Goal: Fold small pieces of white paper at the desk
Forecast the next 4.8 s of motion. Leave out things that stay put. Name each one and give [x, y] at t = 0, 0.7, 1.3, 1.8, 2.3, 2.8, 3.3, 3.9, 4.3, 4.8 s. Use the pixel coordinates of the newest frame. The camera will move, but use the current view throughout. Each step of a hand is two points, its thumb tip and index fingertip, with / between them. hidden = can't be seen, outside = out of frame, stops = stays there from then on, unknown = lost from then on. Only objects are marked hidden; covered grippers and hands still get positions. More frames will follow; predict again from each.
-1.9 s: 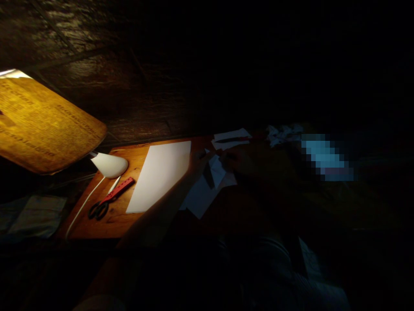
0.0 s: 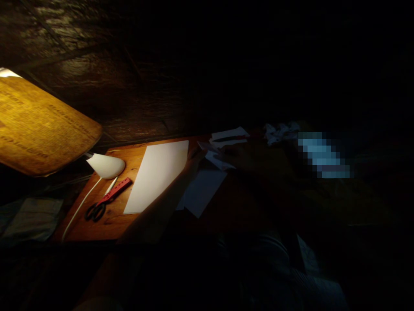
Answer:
small folded white origami paper: [216, 156] [215, 153] [214, 151] [215, 150] [214, 151] [215, 156] [217, 162] [212, 159] [214, 163] [218, 169]
left hand: [208, 149]/[209, 148] [210, 149]/[206, 154] [204, 149]/[208, 145] [210, 151]/[203, 142] [214, 154]/[212, 154] [210, 154]/[207, 155] [215, 154]/[213, 154] [216, 153]/[213, 153] [215, 153]/[212, 156] [217, 156]/[212, 162]
right hand: [214, 156]/[221, 159] [220, 147]/[227, 154] [227, 144]/[221, 145] [222, 148]/[224, 145] [219, 151]/[224, 154] [224, 151]/[224, 152] [220, 151]/[219, 151] [218, 154]/[218, 152] [219, 153]/[220, 153] [218, 157]/[219, 159]

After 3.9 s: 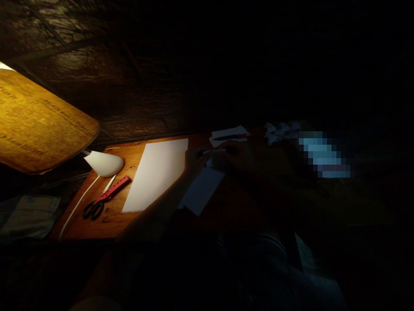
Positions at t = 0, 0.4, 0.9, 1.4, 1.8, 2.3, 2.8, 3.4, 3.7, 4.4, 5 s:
small folded white origami paper: [212, 157] [214, 162] [218, 168] [215, 162] [215, 161] [214, 160] [212, 168] [213, 159] [214, 161] [216, 159] [213, 161]
left hand: [216, 151]/[213, 152] [215, 151]/[212, 155] [217, 155]/[212, 160] [211, 150]/[205, 156] [209, 149]/[202, 155] [208, 150]/[202, 154] [215, 156]/[212, 158] [207, 151]/[201, 154] [210, 153]/[204, 156] [207, 150]/[202, 154] [208, 151]/[202, 155]
right hand: [218, 153]/[218, 151] [219, 152]/[220, 152] [218, 155]/[219, 158] [222, 151]/[224, 154] [221, 149]/[226, 154] [221, 149]/[224, 153] [215, 157]/[217, 159] [225, 146]/[228, 151] [219, 152]/[221, 155] [223, 148]/[228, 153] [220, 150]/[224, 155]

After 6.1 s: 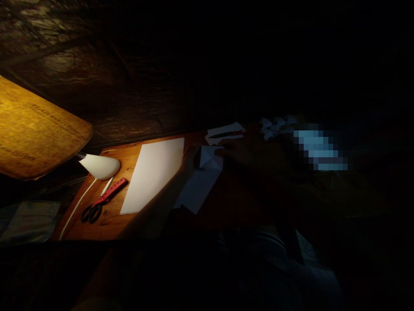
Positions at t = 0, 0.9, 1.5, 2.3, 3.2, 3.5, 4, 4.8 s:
small folded white origami paper: [210, 157] [212, 142] [210, 147] [211, 150] [211, 152] stops
left hand: [199, 143]/[202, 149] [213, 154]/[208, 145] [203, 148]/[200, 152] [209, 154]/[203, 155] [211, 158]/[208, 155] [211, 158]/[210, 156] [210, 158]/[210, 156] [212, 154]/[206, 159]
right hand: [215, 152]/[218, 152] [217, 150]/[214, 137] [218, 147]/[220, 147] [218, 154]/[221, 153] [219, 155]/[219, 153] [220, 155]/[217, 152] [221, 156]/[219, 155] [216, 157]/[217, 156]

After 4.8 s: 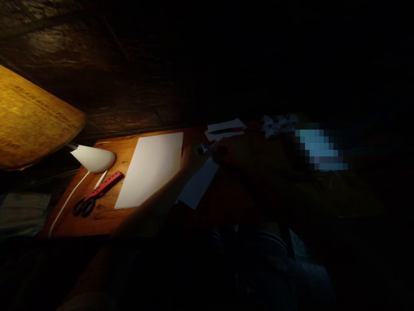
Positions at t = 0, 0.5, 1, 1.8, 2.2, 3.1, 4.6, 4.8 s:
small folded white origami paper: [208, 149] [208, 151] [210, 152] [215, 153] [215, 152] [211, 153] stops
left hand: [211, 150]/[205, 155] [210, 153]/[205, 155] [212, 155]/[207, 157] [212, 158]/[215, 159] [212, 159]/[214, 159] [209, 158]/[210, 150] stops
right hand: [216, 153]/[216, 153] [216, 157]/[214, 153] [216, 159]/[212, 154] [223, 157]/[219, 158] [221, 158]/[218, 158] [215, 151]/[216, 144] [218, 160]/[217, 158] [220, 160]/[217, 158]

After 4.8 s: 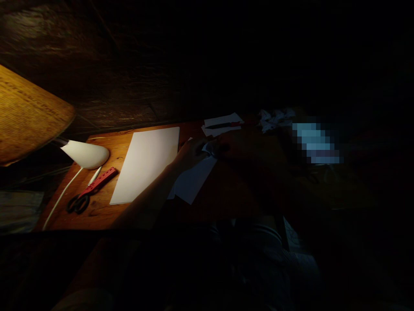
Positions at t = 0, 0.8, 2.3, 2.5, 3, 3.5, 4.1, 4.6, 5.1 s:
small folded white origami paper: [208, 149] [211, 150] [212, 149] [212, 150] [211, 150] [210, 152] [208, 148] [207, 141] [205, 141]
left hand: [205, 154]/[210, 146] [207, 153]/[209, 146] [207, 154]/[211, 155] [208, 154]/[212, 155] [205, 154]/[213, 143] [206, 156]/[214, 149] [201, 149]/[204, 140] [206, 146]/[202, 135] [206, 143]/[201, 149]
right hand: [217, 155]/[214, 153] [218, 153]/[213, 151] [219, 152]/[215, 153] [219, 152]/[214, 154] [220, 152]/[215, 152] [220, 152]/[216, 152] [212, 155]/[216, 147] [212, 148]/[211, 146] [210, 145]/[213, 145]

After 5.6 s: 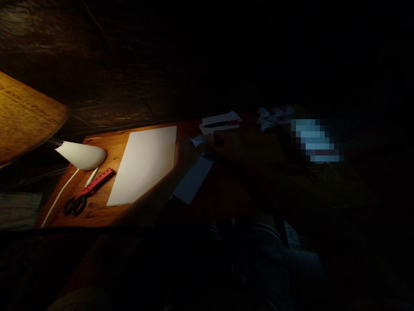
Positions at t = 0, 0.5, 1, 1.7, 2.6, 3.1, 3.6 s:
small folded white origami paper: [201, 141] [202, 141] [204, 143] [207, 147] stops
left hand: [205, 144]/[202, 146] [204, 148]/[199, 152] [204, 150]/[199, 155] [203, 153]/[205, 154] [203, 151]/[206, 154] [202, 151]/[206, 152] [200, 152]/[208, 143]

